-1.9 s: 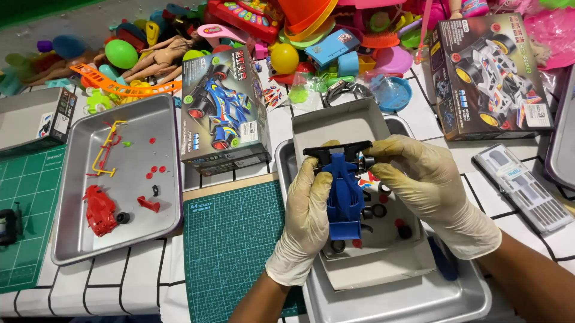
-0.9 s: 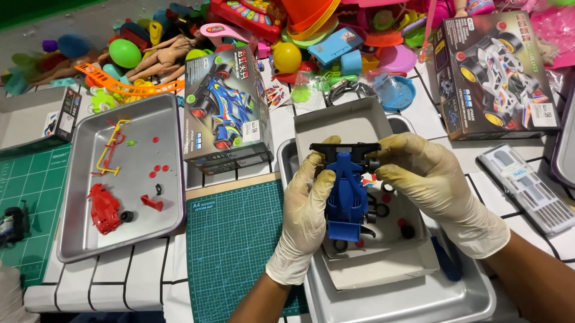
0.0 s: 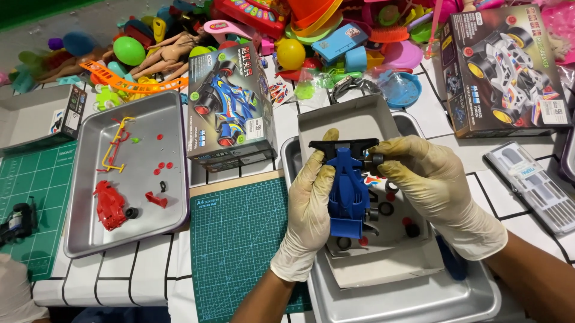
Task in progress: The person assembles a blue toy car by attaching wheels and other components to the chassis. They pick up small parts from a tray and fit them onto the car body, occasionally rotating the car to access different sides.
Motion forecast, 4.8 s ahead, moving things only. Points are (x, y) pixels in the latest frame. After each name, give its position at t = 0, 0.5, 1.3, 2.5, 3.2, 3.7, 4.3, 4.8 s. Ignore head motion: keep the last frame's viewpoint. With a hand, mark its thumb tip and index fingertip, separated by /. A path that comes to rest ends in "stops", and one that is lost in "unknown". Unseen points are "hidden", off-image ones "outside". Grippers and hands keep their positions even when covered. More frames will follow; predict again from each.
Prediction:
black toy car chassis: (346, 177) (352, 174) (348, 177) (350, 178) (344, 175) (311, 160) (305, 155) (316, 159)
blue toy car body shell: (347, 193) (355, 189) (351, 190) (353, 191) (346, 188) (320, 165) (313, 159) (326, 165)
black toy wheel: (376, 160) (377, 153) (374, 156) (375, 158) (367, 150) (316, 119) (305, 116) (323, 121)
left hand: (330, 166)/(333, 133) (336, 174)/(340, 139) (354, 179)/(339, 138) (355, 178)/(348, 160) (348, 172)/(330, 136) (300, 157)/(298, 129) (292, 151)/(292, 125) (305, 157)/(301, 136)
right hand: (385, 170)/(383, 151) (385, 158)/(379, 141) (382, 163)/(379, 147) (381, 167)/(382, 152) (380, 169)/(375, 140) (388, 187)/(388, 173) (400, 226)/(402, 217) (408, 222)/(394, 224)

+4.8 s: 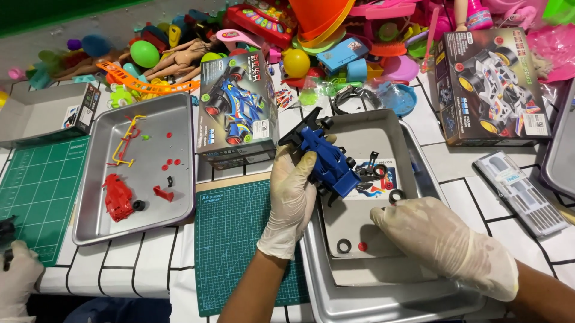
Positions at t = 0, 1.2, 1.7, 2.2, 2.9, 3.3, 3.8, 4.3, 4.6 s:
black toy car chassis: (320, 156) (341, 164) (348, 166) (353, 170) (343, 169) (343, 169) (347, 173) stops
blue toy car body shell: (329, 161) (352, 172) (359, 172) (363, 173) (357, 173) (358, 173) (363, 178) (360, 180) hidden
black toy wheel: (327, 122) (356, 134) (358, 134) hidden hidden hidden hidden (334, 142) (334, 142)
black toy wheel: hidden hidden hidden hidden (379, 159) (377, 180) stops
left hand: (310, 153)/(306, 135) (352, 167)/(337, 145) (341, 159)/(333, 145) (364, 179)/(348, 151) (366, 181)/(341, 146) (357, 179)/(342, 147) (365, 174)/(347, 150) (363, 175)/(344, 151) (360, 180)/(344, 151)
right hand: (403, 222)/(390, 223) (357, 175)/(357, 144) (357, 173)/(363, 148) (367, 177)/(369, 151) (374, 166)/(375, 150) (370, 183)/(381, 170) (369, 182)/(380, 171) (372, 185)/(378, 173) (384, 186)/(387, 159)

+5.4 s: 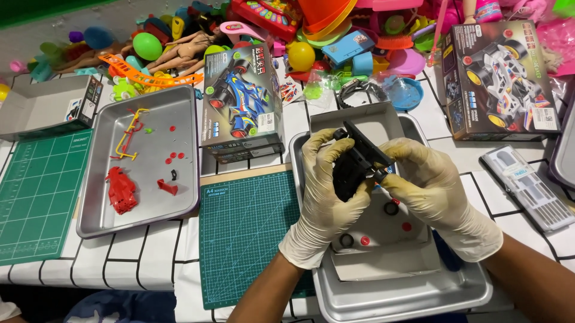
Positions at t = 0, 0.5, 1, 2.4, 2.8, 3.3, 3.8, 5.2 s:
black toy car chassis: (352, 169) (352, 168) (355, 170) (362, 175) stops
black toy wheel: (340, 135) (339, 138) (341, 141) (370, 141) stops
black toy wheel: (380, 175) (378, 178) (377, 181) (378, 198) (379, 199) (381, 201) (378, 199) (379, 195)
left hand: (366, 180)/(350, 142) (365, 175)/(351, 142) (365, 180)/(353, 149) (378, 189)/(342, 128) (387, 196)/(350, 132) (380, 190)/(338, 126) (384, 197)/(336, 128) (387, 193)/(339, 126)
right hand: (379, 180)/(381, 161) (374, 183)/(379, 165) (375, 182)/(377, 171) (372, 211)/(377, 133) (372, 215)/(377, 129) (361, 214)/(372, 120) (362, 212)/(371, 130) (361, 210)/(373, 127)

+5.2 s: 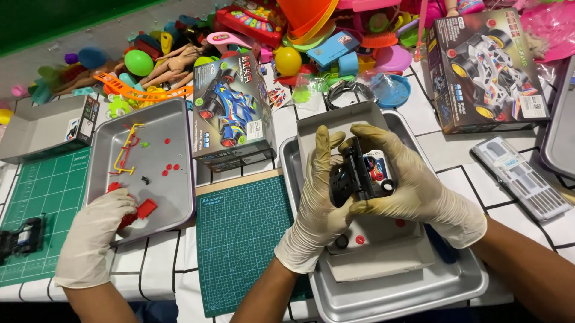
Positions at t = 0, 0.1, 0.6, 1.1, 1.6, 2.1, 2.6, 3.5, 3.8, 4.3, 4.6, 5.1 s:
black toy car chassis: (346, 176) (346, 176) (352, 171) (332, 167) (330, 168) (328, 170) (327, 172) (335, 171) (336, 169) (319, 159) (311, 160) (309, 159)
blue toy car body shell: hidden hidden (374, 174) (351, 177) (348, 180) (344, 177) (340, 180) (344, 179) (342, 178) (327, 170) (318, 168) (317, 169)
black toy wheel: (353, 143) (354, 142) (366, 136) (358, 139) (350, 142) (342, 145) (343, 147) (348, 144) (349, 140) (331, 134) (323, 132) (322, 132)
black toy wheel: (363, 196) (364, 195) (362, 186) (318, 175) (315, 173) (316, 179) (319, 184) (317, 171) (313, 164) (296, 158) (288, 155) (285, 154)
left hand: (372, 193)/(319, 129) (374, 198)/(320, 131) (378, 194)/(333, 130) (345, 166)/(336, 132) (357, 171)/(346, 146) (345, 168)/(335, 136) (336, 181)/(322, 129) (356, 173)/(339, 146) (352, 171)/(340, 150) (338, 163)/(324, 147) (328, 163)/(314, 149) (328, 163)/(314, 147)
right hand: (347, 211)/(353, 128) (347, 213)/(353, 127) (349, 206)/(363, 118) (348, 180)/(350, 144) (346, 187)/(349, 156) (346, 181)/(350, 154) (343, 184)/(346, 163) (344, 180)/(345, 157) (355, 163)/(349, 156) (366, 142)/(368, 138) (368, 169)/(362, 155) (369, 157)/(364, 146)

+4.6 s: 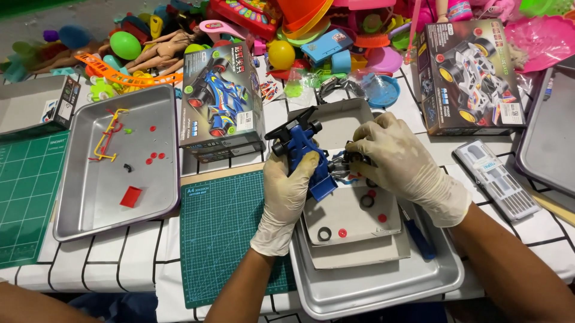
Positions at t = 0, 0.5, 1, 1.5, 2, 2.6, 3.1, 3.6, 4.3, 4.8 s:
black toy car chassis: (302, 153) (300, 153) (305, 152) (311, 146) (310, 149) (312, 147) (315, 151) (332, 165) (315, 152) (316, 158)
blue toy car body shell: (309, 162) (308, 162) (311, 160) (315, 158) (312, 158) (314, 157) (316, 160) (329, 174) (318, 160) (332, 161)
black toy wheel: (315, 127) (314, 126) (320, 126) (328, 126) (326, 124) (330, 124) (335, 128) (356, 149) (331, 126) hidden
black toy wheel: (279, 148) (276, 147) (281, 144) (288, 140) (284, 137) (287, 134) (290, 133) (308, 144) (289, 137) (302, 164)
left hand: (319, 158)/(305, 142) (319, 157)/(305, 141) (323, 151)/(306, 136) (327, 152)/(308, 134) (323, 148)/(304, 128) (327, 150)/(313, 130) (329, 150)/(318, 133) (349, 170)/(339, 146) (302, 142)/(313, 132) (325, 152)/(320, 121)
right hand: (358, 165)/(353, 151) (359, 154)/(354, 143) (359, 159)/(357, 151) (357, 165)/(359, 158) (354, 171)/(350, 156) (358, 170)/(353, 162) (355, 131)/(348, 128) (355, 146)/(356, 141) (360, 138)/(358, 138) (333, 187)/(337, 136)

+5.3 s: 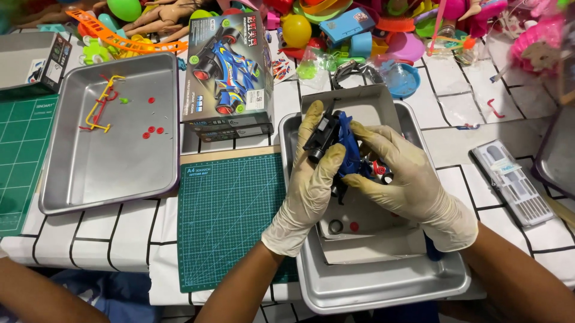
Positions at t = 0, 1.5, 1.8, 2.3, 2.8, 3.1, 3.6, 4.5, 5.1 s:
black toy car chassis: (331, 149) (301, 143) (301, 144) (297, 143) (295, 140) (299, 143) (305, 145) (351, 158) (358, 156)
blue toy car body shell: (348, 151) (313, 144) (314, 145) (312, 144) (356, 109) (346, 129) (349, 135) hidden hidden
black toy wheel: hidden (291, 108) (291, 109) (287, 107) (287, 110) (293, 110) (305, 112) (371, 125) (380, 120)
black toy wheel: (314, 158) (269, 150) (269, 150) (276, 150) hidden hidden hidden (333, 143) (341, 141)
left hand: (338, 148)/(320, 106) (271, 131)/(296, 103) (271, 129)/(296, 103) (297, 129)/(301, 114) (279, 130)/(285, 101) (286, 131)/(293, 104) (309, 133)/(300, 105) (356, 173)/(346, 136) (351, 162)/(345, 129)
right hand: (345, 176)/(354, 128) (354, 158)/(362, 131) (358, 156)/(358, 140) (364, 142)/(351, 136) (373, 139)/(394, 102) (369, 141)/(366, 126) (371, 150)/(371, 141) (370, 153)/(369, 150) (375, 140)/(383, 136)

